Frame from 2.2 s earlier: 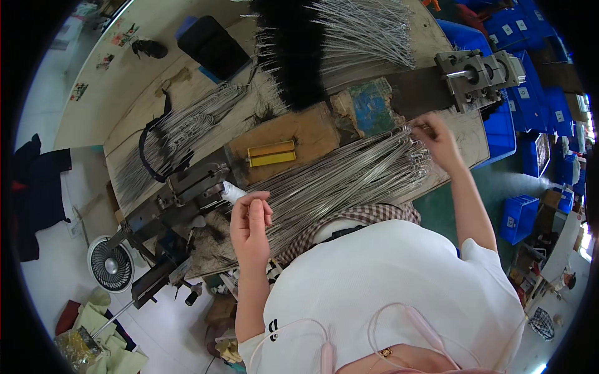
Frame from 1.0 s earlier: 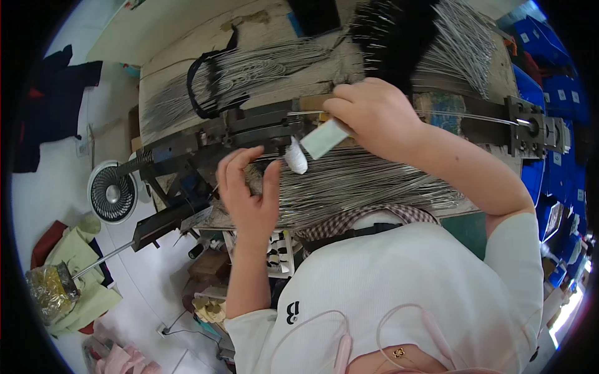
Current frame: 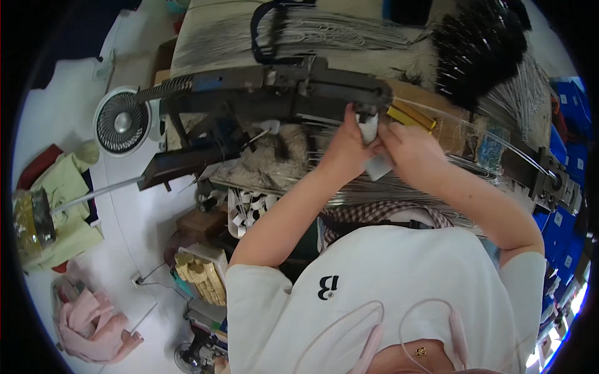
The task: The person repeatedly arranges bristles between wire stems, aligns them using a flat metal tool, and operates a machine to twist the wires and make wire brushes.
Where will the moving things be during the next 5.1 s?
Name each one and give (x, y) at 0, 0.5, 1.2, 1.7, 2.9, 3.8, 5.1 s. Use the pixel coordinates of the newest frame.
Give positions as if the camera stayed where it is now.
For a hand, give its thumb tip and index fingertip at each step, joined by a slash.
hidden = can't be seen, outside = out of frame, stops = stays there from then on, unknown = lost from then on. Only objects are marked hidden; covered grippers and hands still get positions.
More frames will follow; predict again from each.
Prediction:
flat metal tool: (379, 166) (413, 138) (463, 94) (465, 99) (425, 107) (497, 171) hidden
yellow bristle holder block: (412, 115) (410, 121) (444, 89) (418, 115) stops
bunch of black bristles: hidden hidden (459, 110) (447, 107) (462, 110) (501, 130) (501, 130)
left hand: (381, 141)/(358, 109) (249, 143)/(261, 143) (444, 120)/(447, 136) (372, 86)/(420, 108) (375, 85)/(420, 102) (398, 115)/(401, 118) (384, 176)/(387, 166)
right hand: (388, 153)/(380, 131) (436, 130)/(432, 110) (473, 103)/(467, 86) (474, 108)/(468, 91) (459, 127)/(455, 115) (499, 178)/(492, 163) unknown

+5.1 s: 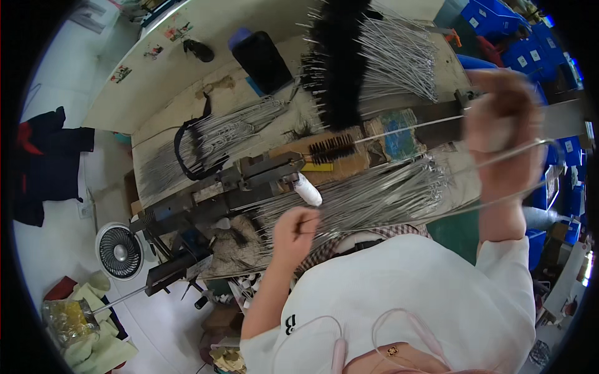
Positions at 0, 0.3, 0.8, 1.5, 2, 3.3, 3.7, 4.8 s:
flat metal tool: (560, 118) (323, 176) (391, 156) (527, 60) (302, 203) (345, 192) (354, 167) (348, 97)
yellow bristle holder block: (316, 165) (316, 165) (316, 165) (316, 165) (316, 165) (316, 165) (320, 157) (320, 125)
white-wrapped clamp lever: (307, 191) (320, 188) (314, 190) (282, 195) stops
folded wire stem: (440, 192) (289, 96) (439, 214) (419, 158) (390, 138) (363, 140) stops
black machine crank handle: (201, 302) (201, 302) (201, 302) (201, 302) (201, 302) (201, 302) (201, 297) (204, 290)
left hand: (314, 222)/(315, 212) (297, 210)/(298, 195) (330, 211)/(320, 190) (358, 191)/(349, 186) (275, 203)/(270, 192) (249, 220)/(261, 222) (215, 276)/(209, 280) (384, 155)/(387, 165)
right hand: (517, 111)/(474, 96) (318, 183)/(325, 188) (398, 144)/(382, 131) (504, 51)/(490, 34) (319, 182)/(306, 177) (347, 182)/(321, 169) (361, 163)/(344, 140) (357, 127)/(344, 116)

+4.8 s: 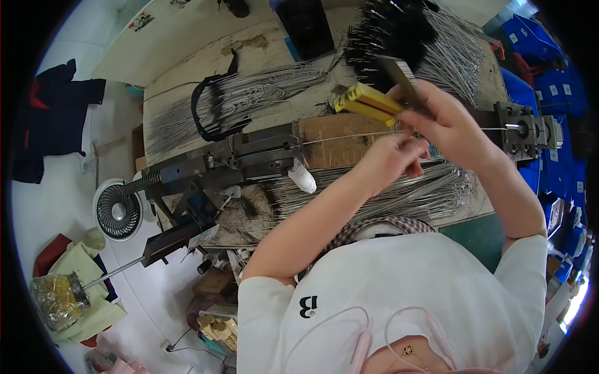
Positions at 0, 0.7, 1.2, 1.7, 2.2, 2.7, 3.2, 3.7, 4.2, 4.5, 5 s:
flat metal tool: (402, 82) (383, 103) (356, 131) (355, 122) (382, 154) (468, 162) (440, 166) hidden (347, 157) (428, 130) (438, 99)
yellow bristle holder block: (372, 104) (356, 137) stops
white-wrapped clamp lever: (302, 178) (302, 178) (302, 178) (302, 178) (302, 178) (302, 178) (302, 178) (302, 178) (346, 168) (361, 165) (275, 184)
folded wire stem: (393, 132) (393, 132) (393, 132) (393, 132) (393, 132) (393, 132) (393, 132) (393, 132) (393, 132) (446, 128) hidden
folded wire stem: hidden hidden hidden hidden hidden hidden hidden (517, 159) (310, 66) (285, 92) (226, 166)
bunch of black bristles: hidden (339, 139) (346, 137) (344, 135) (379, 129) (379, 129) (379, 129) (379, 129) (379, 129) (376, 129) hidden
black machine crank handle: (204, 266) (204, 266) (204, 266) (204, 266) (204, 266) (204, 266) (190, 272) (204, 263) stops
left hand: (422, 149)/(421, 160) (291, 137)/(343, 132) (294, 135)/(348, 130) (295, 133)/(345, 129) (303, 130)/(344, 131) (269, 199)/(283, 187) (188, 258)/(195, 253) (329, 189)/(322, 164) (307, 185)/(320, 171) (375, 192)/(381, 162) (266, 205)/(257, 186)
right hand: (406, 115)/(394, 101) (393, 109)/(384, 95) (402, 132)/(390, 124) (390, 130)/(380, 119) (397, 138)/(397, 132) (461, 165)/(453, 154) (445, 172)/(451, 167) unknown

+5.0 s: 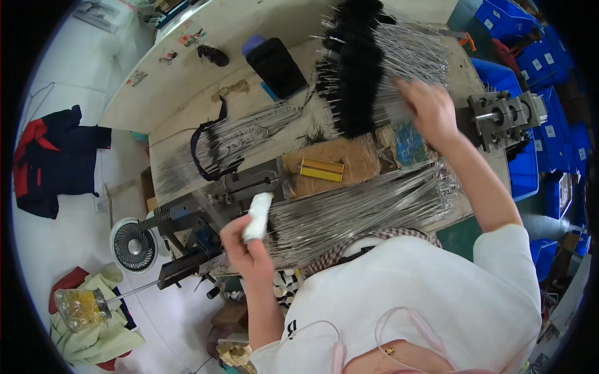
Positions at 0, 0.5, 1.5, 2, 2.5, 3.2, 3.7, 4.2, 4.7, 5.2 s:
flat metal tool: (401, 110) (537, 73) (306, 180) (317, 207) (350, 193) (340, 105) (327, 139) (312, 170) (315, 167) (319, 151)
yellow bristle holder block: (322, 169) (322, 169) hidden hidden (319, 170) (316, 137) (330, 160) (313, 159) stops
white-wrapped clamp lever: (257, 217) (284, 197) (301, 202) (298, 197) (304, 199) stops
folded wire stem: (208, 208) (432, 145) (372, 145) (359, 152) (354, 153) stops
bunch of black bristles: hidden hidden hidden hidden hidden (400, 156) (324, 168) (318, 161) stops
left hand: (251, 234)/(245, 219) (367, 183)/(354, 184) (308, 196)/(310, 180) (317, 195)/(297, 180) (249, 228)/(263, 229) (392, 176)/(392, 186) (296, 164)/(327, 163) (272, 176)/(315, 159) stops
right hand: (412, 105)/(396, 82) (509, 48)/(490, 25) (318, 172)/(299, 167) (316, 184)/(300, 175) (345, 187)/(326, 166) (346, 136)/(334, 123) (341, 153)/(331, 146) (348, 170)/(330, 162) (354, 162)/(340, 157) (353, 154)/(341, 147)

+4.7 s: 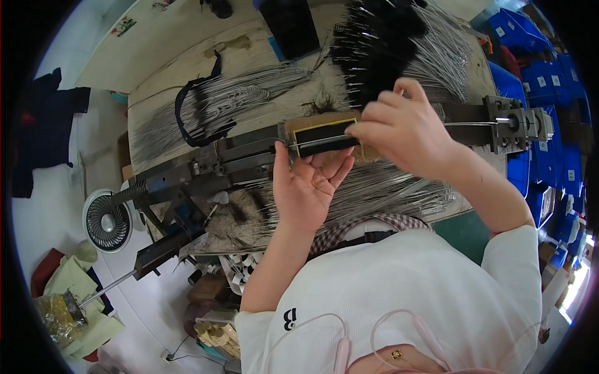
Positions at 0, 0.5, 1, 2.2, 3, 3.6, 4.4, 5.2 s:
flat metal tool: (329, 141) (336, 124) (379, 155) hidden (356, 157) (400, 145) (432, 148) (316, 192)
white-wrapped clamp lever: (303, 176) (303, 176) (303, 176) (303, 176) (338, 166) (243, 192) (294, 174) (294, 174)
folded wire stem: (446, 123) (446, 123) (446, 123) (446, 123) (446, 123) (428, 123) hidden hidden
folded wire stem: hidden hidden hidden (412, 161) (388, 58) (226, 233) (354, 99) (412, 135)
bunch of black bristles: (326, 138) (324, 138) (357, 130) (357, 130) (357, 130) (355, 108) hidden hidden
left hand: (275, 145)/(326, 131) (275, 143)/(325, 131) (285, 139)/(327, 133) (201, 253)/(209, 249) (304, 195)/(306, 179) (226, 211)/(217, 205) (275, 164)/(266, 163) (276, 180)/(272, 167)
right hand: (374, 142)/(361, 134) (374, 132)/(365, 122) (388, 141)/(378, 127) (479, 144)/(473, 147) (349, 165)/(350, 166) (413, 133)/(398, 114) (446, 127)/(429, 107) (336, 164)/(326, 156)

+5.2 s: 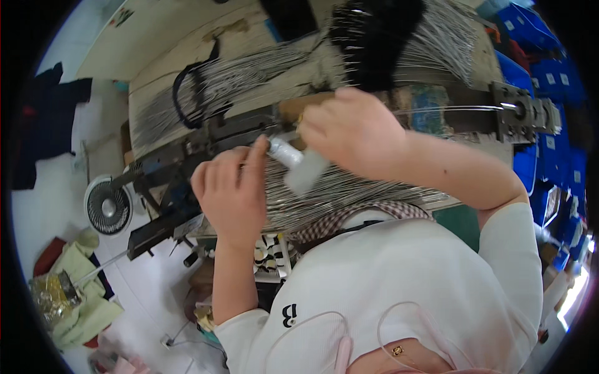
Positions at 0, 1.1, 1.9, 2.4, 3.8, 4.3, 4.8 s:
flat metal tool: (307, 172) (326, 180) (375, 51) (334, 89) (347, 127) (400, 157) (436, 153)
yellow bristle holder block: (326, 129) (326, 129) (329, 84) (332, 117) (327, 117) stops
folded wire stem: (407, 110) (367, 109) stops
bunch of black bristles: hidden hidden (417, 135) (316, 119) (314, 114) (337, 111) (337, 111)
left hand: (265, 159)/(260, 146) (301, 168)/(284, 146) (411, 143)/(406, 159) (311, 119)/(341, 130) (262, 118)/(318, 109) (290, 121)/(325, 120) (188, 247)/(195, 243)
right hand: (328, 142)/(317, 134) (326, 165)/(304, 147) (371, 87)/(361, 82) (351, 104)/(342, 100) (372, 115)/(362, 103) (411, 130)/(392, 105) (443, 161)/(449, 153)

